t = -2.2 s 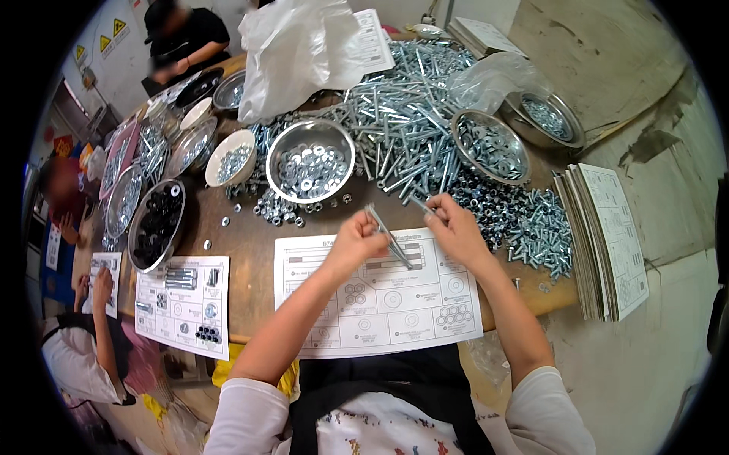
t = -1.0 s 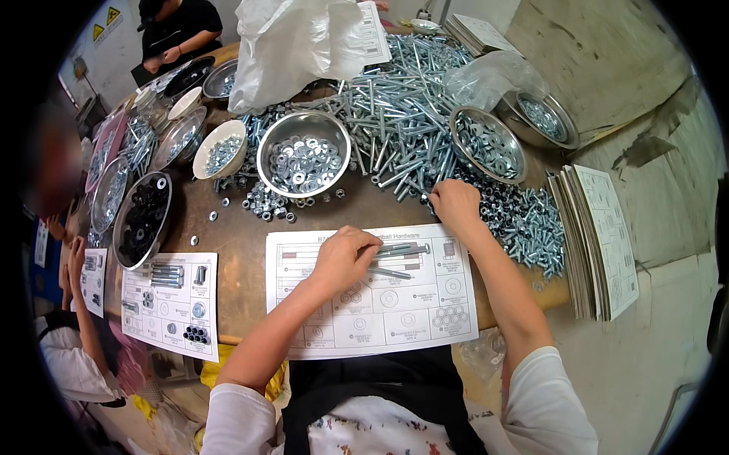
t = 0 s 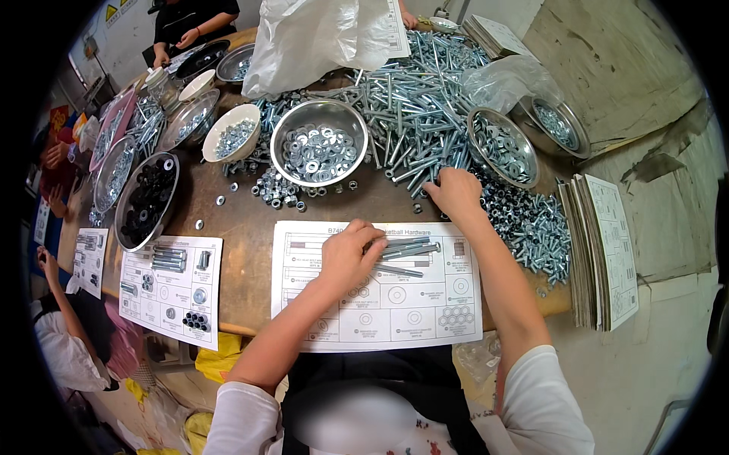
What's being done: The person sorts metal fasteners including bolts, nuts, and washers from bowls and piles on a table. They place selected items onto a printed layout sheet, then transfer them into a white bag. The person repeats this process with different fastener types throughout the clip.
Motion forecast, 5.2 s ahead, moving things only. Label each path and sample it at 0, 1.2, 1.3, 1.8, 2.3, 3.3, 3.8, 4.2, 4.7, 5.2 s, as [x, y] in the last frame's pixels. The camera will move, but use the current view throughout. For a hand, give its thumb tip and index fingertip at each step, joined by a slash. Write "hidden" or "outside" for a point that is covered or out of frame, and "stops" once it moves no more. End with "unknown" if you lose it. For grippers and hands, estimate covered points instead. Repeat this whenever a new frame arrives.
bunch of long silver bolts: [407, 248] [409, 253] [411, 252] [405, 253] [401, 250] [391, 255] [378, 255] stops
group of large silver hex nuts: hidden hidden hidden hidden hidden hidden [343, 189] [342, 197] [367, 272] [363, 286]
left hand: [383, 243]/[381, 237] [388, 272]/[384, 239] [393, 271]/[390, 240] [390, 271]/[385, 237] [373, 272]/[358, 225] [392, 272]/[387, 239] [319, 210]/[317, 199] [332, 206]/[329, 193] [334, 199]/[330, 195] [350, 265]/[341, 258]
right hand: [431, 185]/[442, 185] [448, 260]/[460, 228] [428, 279]/[442, 241] [424, 269]/[435, 226] [429, 273]/[445, 227] [427, 269]/[424, 238] [356, 205]/[346, 187] [349, 205]/[347, 190] [371, 278]/[370, 265] [343, 207]/[349, 192]

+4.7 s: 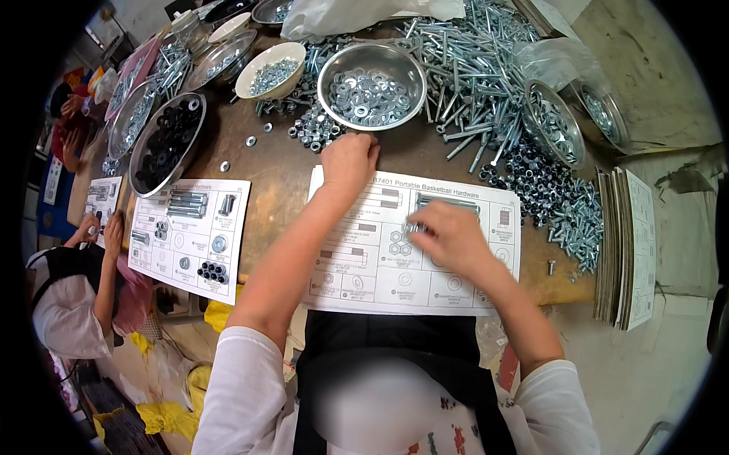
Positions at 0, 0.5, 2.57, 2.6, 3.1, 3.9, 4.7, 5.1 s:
steel bowl of silver washers: [371, 88] [371, 88] [371, 88] [371, 88] [371, 88] [371, 88] [378, 94] [448, 94]
cream bowl of small nuts: [271, 72] [271, 72] [271, 72] [271, 72] [271, 72] [274, 75] [266, 126] [259, 114]
group of large silver hex nuts: [410, 229] [403, 243] stops
left hand: [376, 149]/[371, 145] [392, 220]/[382, 211] [394, 258]/[402, 214] [394, 258]/[402, 215] [260, 132]/[253, 123] [270, 101]/[273, 103] [256, 152]/[265, 148] [286, 160]/[306, 170]
right hand: [413, 236]/[413, 222] [387, 157]/[393, 143] [414, 260]/[412, 232] [414, 260]/[412, 232] [433, 257]/[432, 232] [397, 236]/[391, 215] [403, 118]/[393, 122] [467, 131]/[454, 135]

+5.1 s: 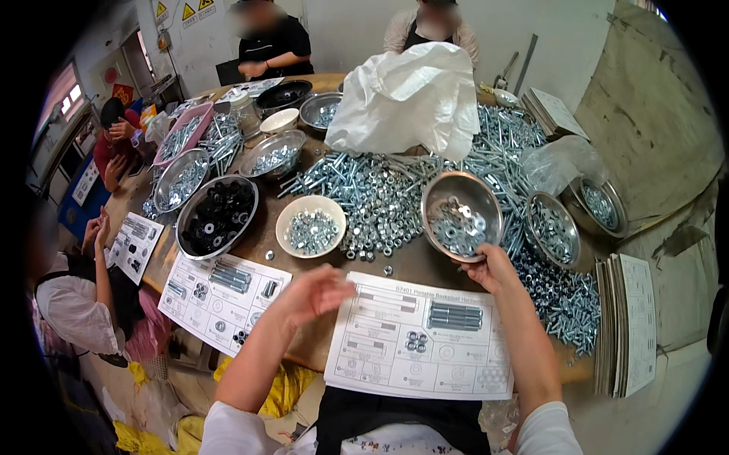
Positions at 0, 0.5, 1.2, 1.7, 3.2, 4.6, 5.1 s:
steel bowl of silver washers: [461, 217] [495, 242] [543, 288] [530, 260] [401, 177] stops
pair of medium silver bolts: hidden hidden hidden hidden hidden [386, 317] [370, 351]
left hand: [326, 262]/[342, 273] [393, 180]/[393, 156] [432, 173]/[427, 154] [490, 195]/[462, 185] [321, 191]/[322, 184] [343, 316]/[344, 311] [353, 348]/[356, 338]
right hand: [476, 246]/[465, 249] [516, 278]/[504, 280] [554, 327]/[551, 308] [543, 301]/[535, 291] [428, 200]/[420, 222] [405, 321]/[403, 314] [389, 367]/[392, 359]

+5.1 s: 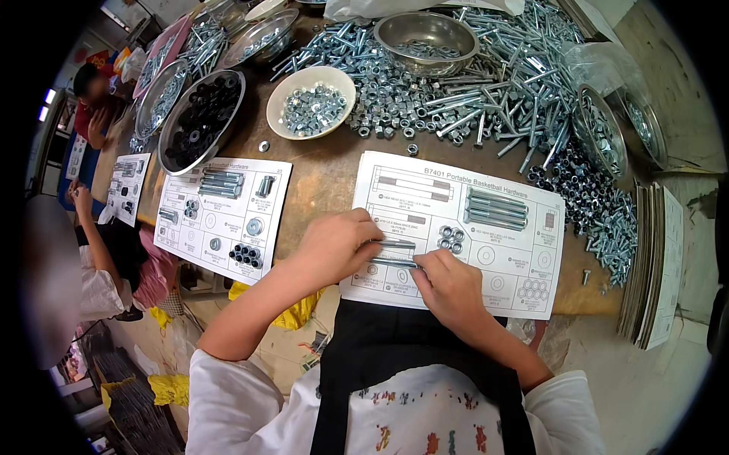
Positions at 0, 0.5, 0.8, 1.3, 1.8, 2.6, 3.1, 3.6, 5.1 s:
left hand: [373, 250]/[376, 237] [376, 253]/[381, 238] [378, 245]/[378, 226] [359, 204]/[362, 196] [341, 199]/[342, 193] [335, 200]/[335, 194] [338, 202]/[339, 194] [323, 163]/[323, 157] [374, 281]/[373, 274]
right hand: [417, 273]/[421, 265] [411, 260]/[412, 245] [428, 209]/[426, 193] [395, 133]/[402, 129] [406, 144]/[410, 136] [412, 147]/[414, 139] [405, 144]/[407, 142] [468, 91]/[462, 85] [438, 274]/[432, 268]

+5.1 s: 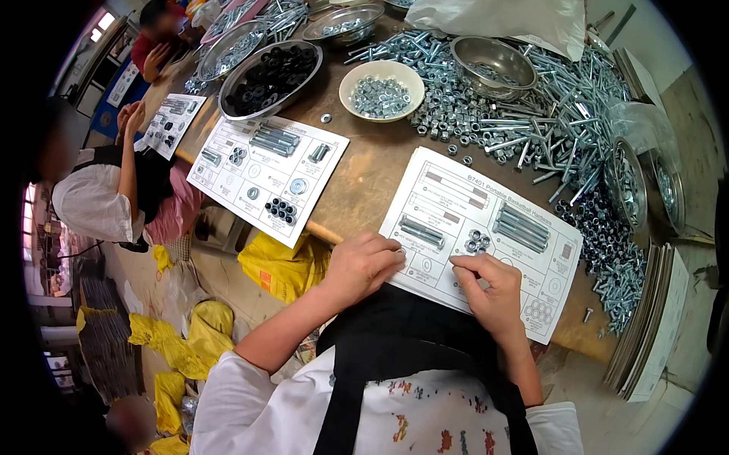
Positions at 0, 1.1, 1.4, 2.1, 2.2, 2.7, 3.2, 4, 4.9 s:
bunch of short silver bolts: hidden hidden hidden [589, 294] [588, 293] [571, 295] [571, 250] hidden hidden
left hand: [398, 265]/[399, 258] [360, 206]/[360, 184] [511, 242]/[522, 230] [585, 268]/[584, 253] [586, 268]/[585, 255] [545, 294]/[546, 285] [552, 262]/[558, 255] [570, 270]/[579, 262] [563, 278]/[566, 275]
right hand: [461, 268]/[457, 262] [546, 300]/[568, 285] [587, 293]/[595, 288] [581, 293]/[588, 294] [581, 292]/[588, 293] [570, 294]/[572, 293] [570, 250]/[571, 244] [599, 290]/[601, 280] [573, 299]/[583, 287]

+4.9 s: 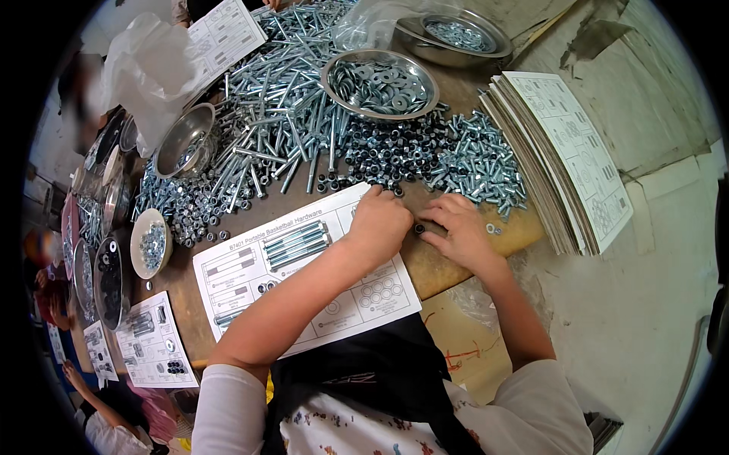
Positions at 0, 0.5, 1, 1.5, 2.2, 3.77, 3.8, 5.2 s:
row of dark lock nuts: [418, 229] [432, 217] [389, 296] stops
row of dark lock nuts: hidden hidden hidden [401, 190] [415, 212] [423, 211] [422, 212] [379, 288]
left hand: [397, 228]/[398, 223] [419, 230]/[416, 223] [377, 309]/[378, 295] [355, 233]/[355, 219] [385, 210]/[382, 208] [400, 221]/[401, 217] [402, 220]/[403, 215] [380, 311]/[372, 268]
right hand: [427, 234]/[426, 216] [436, 223]/[435, 212] [397, 302]/[393, 290] [406, 198]/[398, 180] [419, 218]/[416, 206] [423, 215]/[425, 207] [423, 215]/[425, 207] [395, 275]/[390, 245]

